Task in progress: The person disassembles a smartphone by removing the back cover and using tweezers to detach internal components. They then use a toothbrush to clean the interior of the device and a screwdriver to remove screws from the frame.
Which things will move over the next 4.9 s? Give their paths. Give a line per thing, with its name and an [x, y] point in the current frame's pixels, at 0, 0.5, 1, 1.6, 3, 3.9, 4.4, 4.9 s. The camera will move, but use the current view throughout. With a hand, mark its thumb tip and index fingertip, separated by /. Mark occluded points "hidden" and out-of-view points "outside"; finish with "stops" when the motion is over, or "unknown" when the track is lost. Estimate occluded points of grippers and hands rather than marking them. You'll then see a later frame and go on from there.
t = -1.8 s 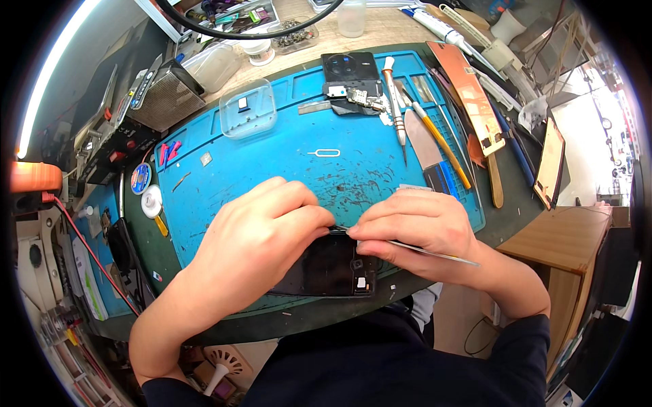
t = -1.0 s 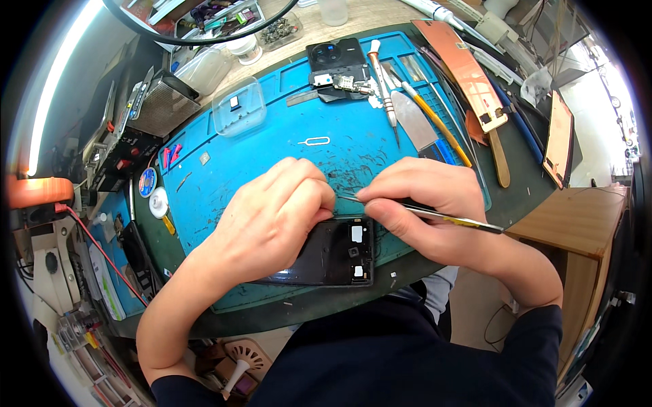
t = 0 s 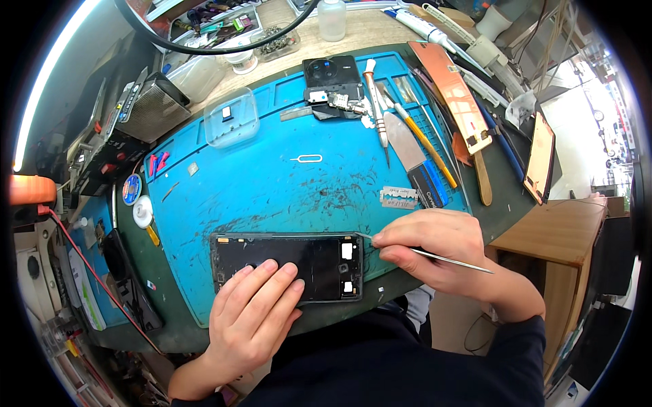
metal tweezers with yellow label: [425, 253] [425, 256] [421, 268] [406, 263] [286, 250] [283, 244] [277, 284] [283, 288]
left hand: [292, 308]/[296, 284] [293, 309]/[296, 286] [291, 322]/[292, 301] [293, 314]/[304, 296] [306, 318]/[316, 286] [308, 315]/[317, 283] [334, 324]/[323, 285] [329, 328]/[334, 309]
right hand: [381, 256]/[380, 243] [381, 261]/[383, 242] [381, 277]/[376, 251] [362, 275]/[356, 248] [255, 266]/[238, 247] [258, 263]/[237, 247] [257, 301]/[236, 278] [261, 306]/[249, 291]

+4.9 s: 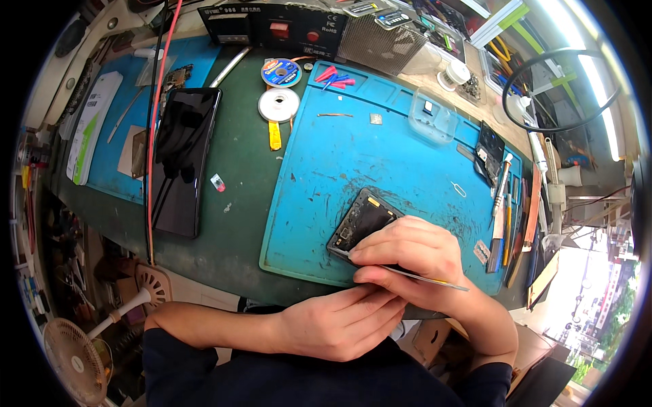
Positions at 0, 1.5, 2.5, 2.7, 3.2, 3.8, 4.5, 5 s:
metal tweezers with yellow label: [403, 272] [429, 306] [436, 319] [437, 322] [453, 331] [435, 323] [446, 328] [430, 322]
left hand: [374, 321]/[393, 307] [317, 258]/[348, 230] [303, 255]/[334, 218] [300, 256]/[332, 217] [299, 256]/[330, 214] [297, 253]/[329, 214] [300, 255]/[331, 216] [301, 253]/[334, 219]
right hand: [356, 277]/[361, 258] [393, 295]/[393, 281] [399, 303]/[404, 292] [408, 308]/[413, 296] [422, 317]/[430, 308] [410, 309]/[415, 300] [413, 311]/[418, 302] [409, 307]/[411, 300]

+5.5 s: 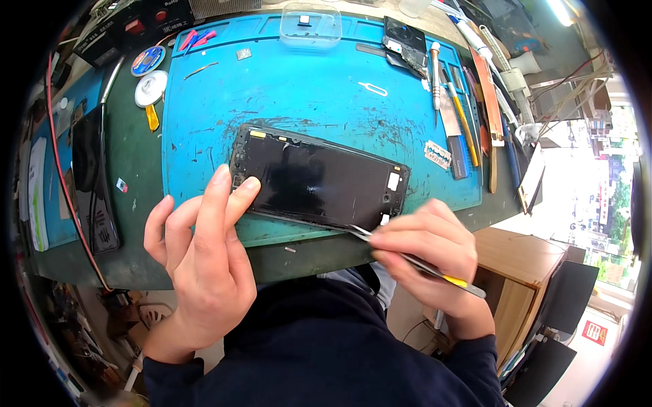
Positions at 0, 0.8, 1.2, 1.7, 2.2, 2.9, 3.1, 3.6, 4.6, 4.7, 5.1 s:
metal tweezers with yellow label: [418, 261] [436, 263] [399, 257] [408, 260] [416, 261] [385, 253] [407, 259] [411, 255] [403, 267] stops
right hand: [377, 251]/[373, 240] [389, 253]/[386, 240] [361, 248]/[355, 236] [361, 247]/[357, 236] [364, 250]/[358, 236] [351, 239]/[344, 228] [356, 245]/[350, 232] [361, 244]/[357, 233] [352, 266]/[359, 243] [352, 265]/[358, 243] [348, 262]/[353, 242]

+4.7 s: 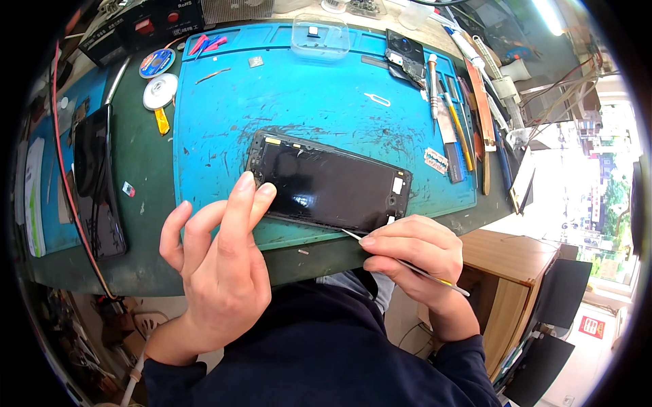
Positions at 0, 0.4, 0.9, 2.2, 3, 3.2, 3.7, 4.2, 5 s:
metal tweezers with yellow label: [406, 265] [407, 265] [404, 259] [382, 258] [344, 244] [349, 240] [390, 260] [396, 263] [406, 254]
left hand: [235, 230]/[245, 176] [233, 232]/[243, 177] [232, 232]/[243, 176] [224, 232]/[232, 169] [222, 226]/[220, 158] [241, 233]/[237, 174] [287, 310]/[270, 291] [280, 260]/[279, 226] [301, 232]/[329, 201]
right hand: [359, 265]/[366, 243] [356, 263]/[361, 243] [352, 259]/[355, 239] [324, 248]/[325, 230] [287, 239]/[284, 221] [286, 249]/[283, 224] [348, 250]/[348, 239] [345, 256]/[352, 240] [355, 241]/[372, 222]

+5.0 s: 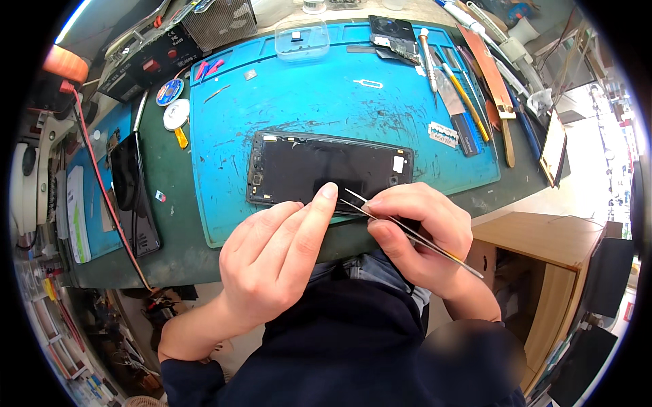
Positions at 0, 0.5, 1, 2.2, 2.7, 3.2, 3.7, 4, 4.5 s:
metal tweezers with yellow label: [414, 235] [410, 237] [367, 245] [385, 253] [376, 235] [371, 238] [361, 236] [353, 231] [341, 230]
left hand: [310, 220]/[326, 186] [281, 215]/[284, 180] [205, 249]/[192, 215] [229, 305]/[244, 293] [293, 273]/[263, 212] [285, 266]/[259, 218] [283, 261]/[260, 219] stops
right hand: [360, 225]/[372, 204] [357, 225]/[370, 206] [325, 244]/[324, 212] [343, 267]/[334, 220] [338, 233]/[326, 213] [334, 233]/[321, 213] [328, 230]/[316, 212] [322, 229]/[309, 209] [311, 226]/[293, 208]

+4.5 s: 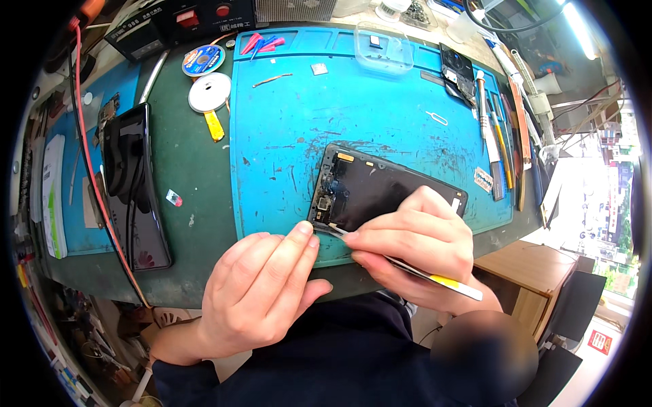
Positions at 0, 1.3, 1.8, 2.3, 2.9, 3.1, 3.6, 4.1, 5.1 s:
metal tweezers with yellow label: [403, 265] [411, 266] [413, 268] [399, 264] [390, 263] [391, 258] [392, 264] [439, 274] [473, 265]
left hand: [327, 282]/[305, 240] [311, 269]/[307, 241] [309, 268]/[306, 241] [308, 268]/[308, 241] [299, 262]/[302, 238] [300, 261]/[302, 237] [303, 262]/[310, 230] [299, 261]/[309, 230] [367, 326]/[384, 296]
right hand: [364, 254]/[359, 239] [361, 252]/[356, 237] [372, 252]/[366, 237] [363, 248]/[355, 232] [345, 248]/[339, 233] [342, 246]/[336, 228] [353, 248]/[348, 232] [396, 253]/[395, 241] [449, 245]/[462, 229]

